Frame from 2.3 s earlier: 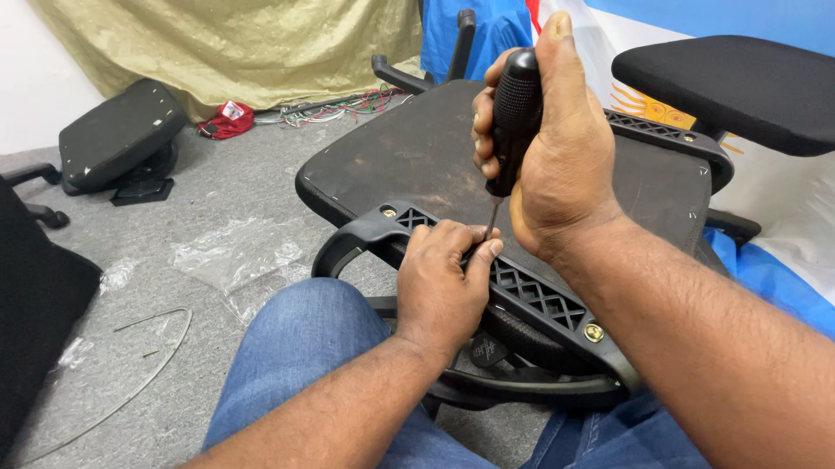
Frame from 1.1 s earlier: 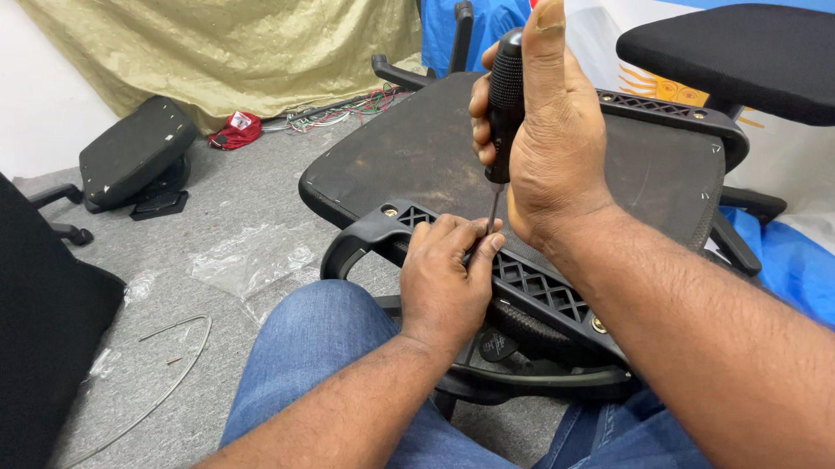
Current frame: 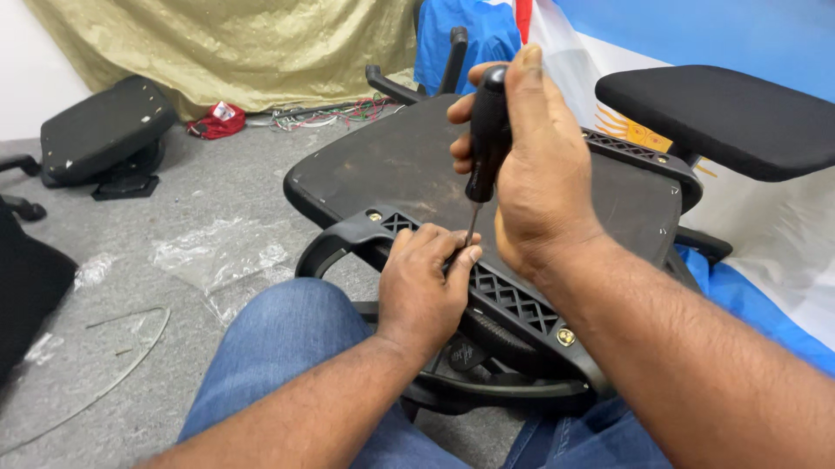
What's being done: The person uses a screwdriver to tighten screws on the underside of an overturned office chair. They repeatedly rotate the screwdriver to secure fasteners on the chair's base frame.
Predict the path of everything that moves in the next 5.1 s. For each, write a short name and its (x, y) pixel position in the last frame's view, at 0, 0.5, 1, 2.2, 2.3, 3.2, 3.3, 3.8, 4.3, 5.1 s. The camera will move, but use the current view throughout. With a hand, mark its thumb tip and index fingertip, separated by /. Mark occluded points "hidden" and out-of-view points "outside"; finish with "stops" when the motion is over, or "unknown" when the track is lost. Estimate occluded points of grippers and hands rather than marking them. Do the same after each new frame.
black-handled screwdriver: (485, 159) (479, 156) (484, 160) (476, 158) (477, 158) (480, 163) (476, 161) (464, 158) (458, 161) (458, 169)
right hand: (543, 47)/(480, 86) (532, 43)/(471, 84) (536, 57)/(482, 87) (505, 46)/(477, 94) (507, 44)/(478, 92) (527, 30)/(475, 103) (498, 33)/(470, 105) (475, 33)/(447, 84) (464, 59)/(452, 96) (453, 61)/(450, 109)

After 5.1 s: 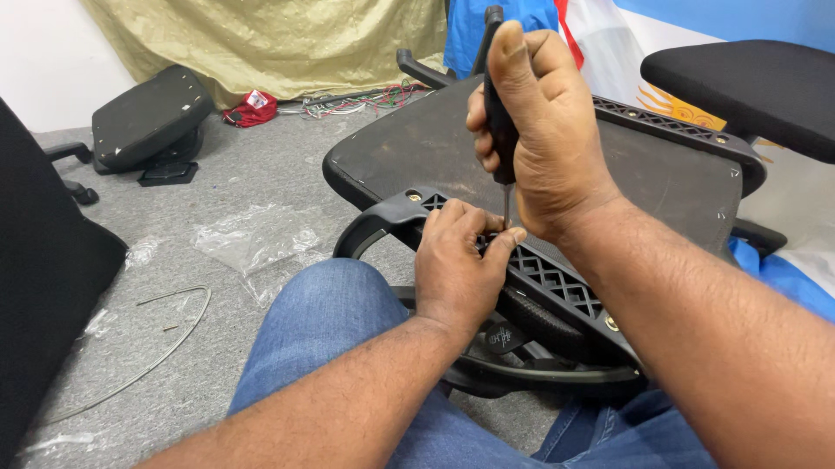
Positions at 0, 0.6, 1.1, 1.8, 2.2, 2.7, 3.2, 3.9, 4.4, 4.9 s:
black-handled screwdriver: (505, 141) (499, 143) (532, 132) (543, 129) (540, 125) (515, 132) (515, 130) (508, 138) (516, 128) (507, 135)
left hand: (521, 234)/(500, 234) (511, 245)/(420, 222) (478, 218)/(475, 237) (479, 219)/(468, 241) (484, 226)/(397, 234) (508, 231)/(504, 222) (506, 234)/(501, 228) stops
right hand: (509, 24)/(499, 79) (522, 27)/(472, 70) outside/(546, 37) (606, 8)/(563, 39) outside/(555, 39) outside/(494, 57) outside/(501, 59) (536, 30)/(513, 58) (552, 19)/(518, 57) (523, 48)/(511, 62)

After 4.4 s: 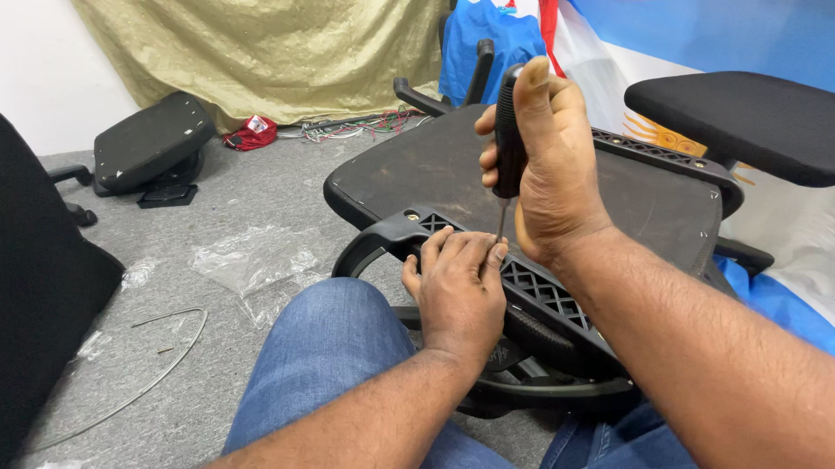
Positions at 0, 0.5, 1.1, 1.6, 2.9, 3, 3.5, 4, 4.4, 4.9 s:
right hand: (542, 63)/(512, 91) (516, 86)/(506, 95) (496, 99)/(505, 98) (505, 96)/(500, 100) (484, 143)/(498, 128) (487, 150)/(492, 139) (492, 167)/(495, 155) (523, 159)/(503, 165) (519, 162)/(493, 166) (527, 159)/(493, 169)

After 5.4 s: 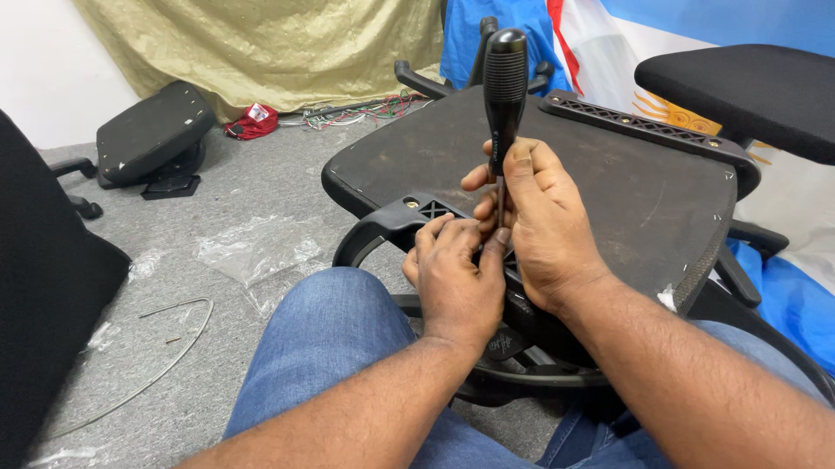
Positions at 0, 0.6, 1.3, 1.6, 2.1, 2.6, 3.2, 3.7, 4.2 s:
right hand: (517, 144)/(490, 151) (514, 145)/(489, 146) (508, 146)/(497, 144) (517, 141)/(488, 146) (504, 147)/(489, 137) (503, 153)/(497, 137) (496, 153)/(495, 144) (490, 151)/(490, 138) (502, 143)/(497, 131)

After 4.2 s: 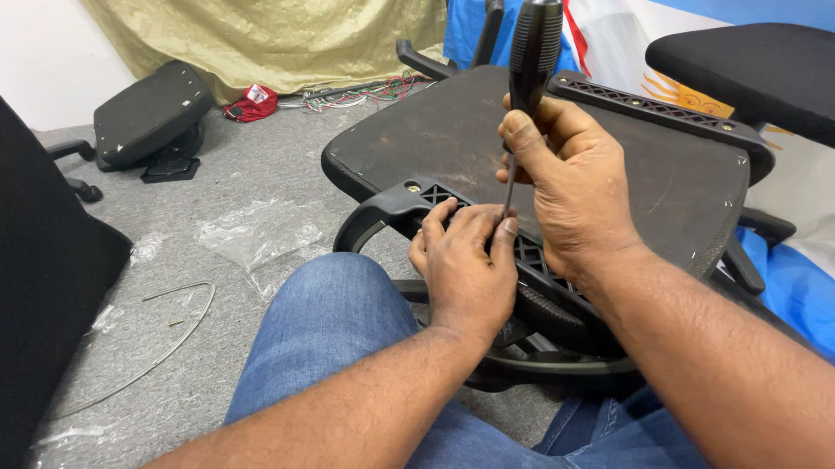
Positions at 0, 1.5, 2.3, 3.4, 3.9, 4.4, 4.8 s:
right hand: (511, 119)/(505, 107) (502, 119)/(510, 104) (499, 124)/(517, 107) (491, 131)/(504, 111) (495, 128)/(506, 110) (503, 124)/(503, 106) (503, 125)/(503, 107)

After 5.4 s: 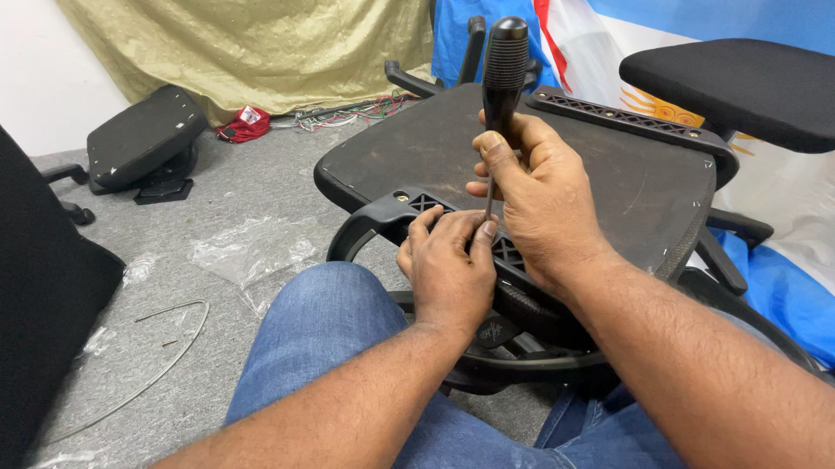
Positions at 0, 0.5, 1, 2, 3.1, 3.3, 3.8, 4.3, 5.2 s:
right hand: (483, 136)/(477, 122) (487, 137)/(498, 114) (486, 137)/(486, 120) (491, 138)/(487, 122) (486, 141)/(495, 117) (493, 135)/(488, 113) (493, 130)/(491, 115) stops

